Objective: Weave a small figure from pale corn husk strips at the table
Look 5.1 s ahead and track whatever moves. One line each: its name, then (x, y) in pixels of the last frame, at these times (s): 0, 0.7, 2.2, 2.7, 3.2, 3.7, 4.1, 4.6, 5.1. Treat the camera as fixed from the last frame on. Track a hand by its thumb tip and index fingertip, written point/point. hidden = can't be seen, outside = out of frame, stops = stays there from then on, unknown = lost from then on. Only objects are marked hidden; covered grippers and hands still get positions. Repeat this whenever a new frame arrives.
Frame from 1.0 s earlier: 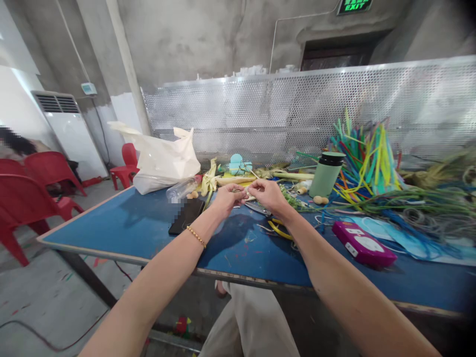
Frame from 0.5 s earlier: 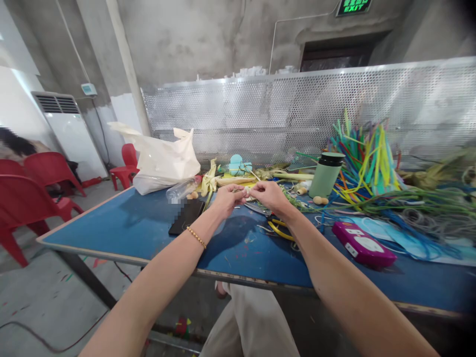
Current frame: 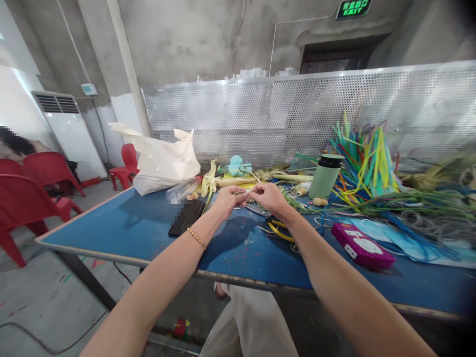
left hand: (253, 195)/(246, 193) (253, 195)/(246, 194) (251, 194)/(245, 194) (249, 194)/(244, 193) (250, 197)/(246, 197) (253, 205)/(250, 205) (258, 210)/(254, 210) (252, 192)/(247, 195) (252, 192)/(248, 195)
right hand: (251, 195)/(249, 198) (250, 196)/(250, 200) (246, 192)/(247, 197) (251, 194)/(250, 197) (250, 193)/(249, 197) (247, 196)/(247, 197) (244, 195)/(246, 197) (250, 182)/(253, 191) (248, 183)/(253, 190)

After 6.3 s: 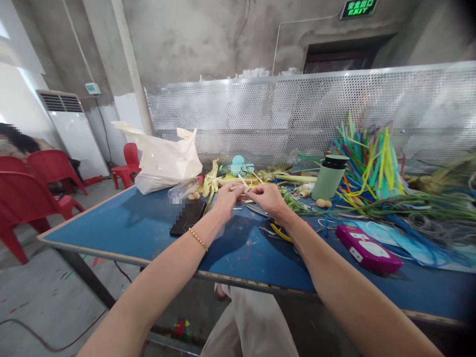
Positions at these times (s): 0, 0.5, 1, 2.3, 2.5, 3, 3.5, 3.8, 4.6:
pale woven corn husk figure: (245, 192) (243, 191) (249, 191) (250, 192) (251, 194) (254, 194) stops
left hand: (248, 187)/(243, 188) (245, 185)/(241, 187) (250, 189)/(246, 190) (254, 190)/(251, 192) (254, 191)/(251, 194) (256, 191)/(251, 195) (254, 190)/(251, 193) (258, 197)/(255, 196) (262, 193)/(258, 199)
right hand: (247, 193)/(248, 200) (248, 194)/(252, 201) (254, 185)/(254, 190) (251, 184)/(255, 195) (250, 188)/(255, 194) (256, 186)/(260, 191) (249, 186)/(257, 194) (251, 184)/(259, 192) (252, 183)/(261, 192)

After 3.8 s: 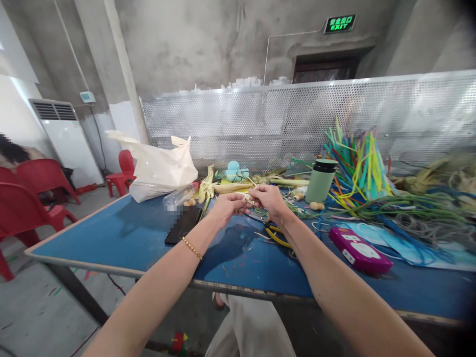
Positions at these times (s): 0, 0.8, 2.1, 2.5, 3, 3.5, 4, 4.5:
left hand: (252, 201)/(250, 201) (256, 198)/(252, 204) (253, 201)/(249, 207) (249, 201)/(245, 201) (248, 201)/(244, 201) (246, 199)/(240, 197) (249, 199)/(246, 201) (247, 197)/(244, 203)
right hand: (245, 189)/(253, 197) (246, 189)/(254, 196) (247, 189)/(254, 197) (246, 190)/(250, 199) (243, 197)/(247, 202) (248, 201)/(248, 204) (244, 201)/(246, 201) (245, 199)/(246, 202)

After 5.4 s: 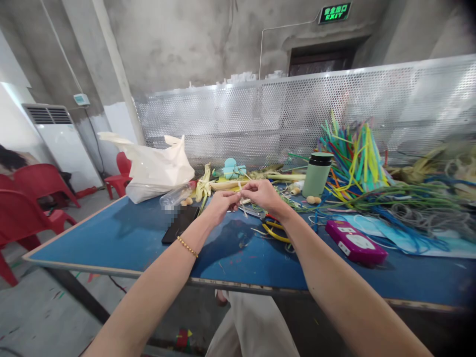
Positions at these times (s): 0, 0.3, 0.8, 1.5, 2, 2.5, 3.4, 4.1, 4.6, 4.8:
left hand: (246, 196)/(243, 202) (248, 199)/(244, 201) (249, 202)/(246, 205) (243, 194)/(238, 194) (243, 194)/(243, 189) (243, 194)/(245, 190) (244, 191)/(243, 196) (243, 189)/(241, 194) stops

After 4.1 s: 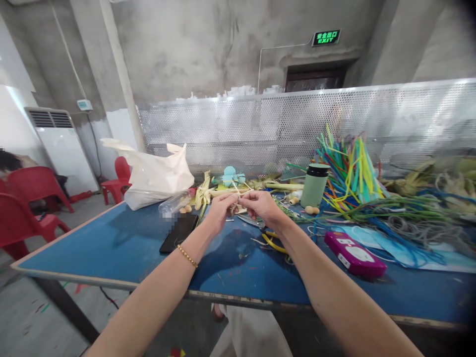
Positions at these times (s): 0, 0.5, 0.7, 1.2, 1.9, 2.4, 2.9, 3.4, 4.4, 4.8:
left hand: (242, 198)/(240, 202) (241, 196)/(237, 203) (240, 196)/(237, 202) (238, 196)/(235, 202) (245, 201)/(240, 208) (247, 203)/(238, 211) (247, 205)/(238, 213) (245, 207)/(244, 205) (246, 207)/(244, 209) (247, 209)/(242, 210)

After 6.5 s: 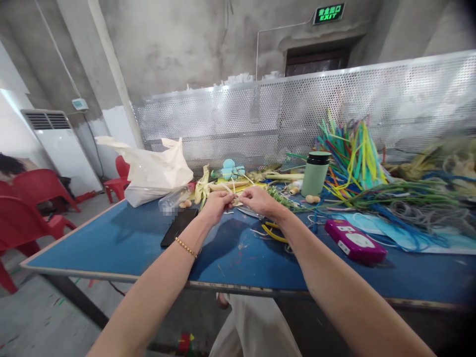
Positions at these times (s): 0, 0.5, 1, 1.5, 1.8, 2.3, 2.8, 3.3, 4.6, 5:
right hand: (240, 201)/(247, 207) (242, 199)/(243, 205) (238, 198)/(238, 203) (241, 196)/(244, 201) (237, 191)/(243, 196) (236, 191)/(244, 193) (239, 192)/(243, 196) stops

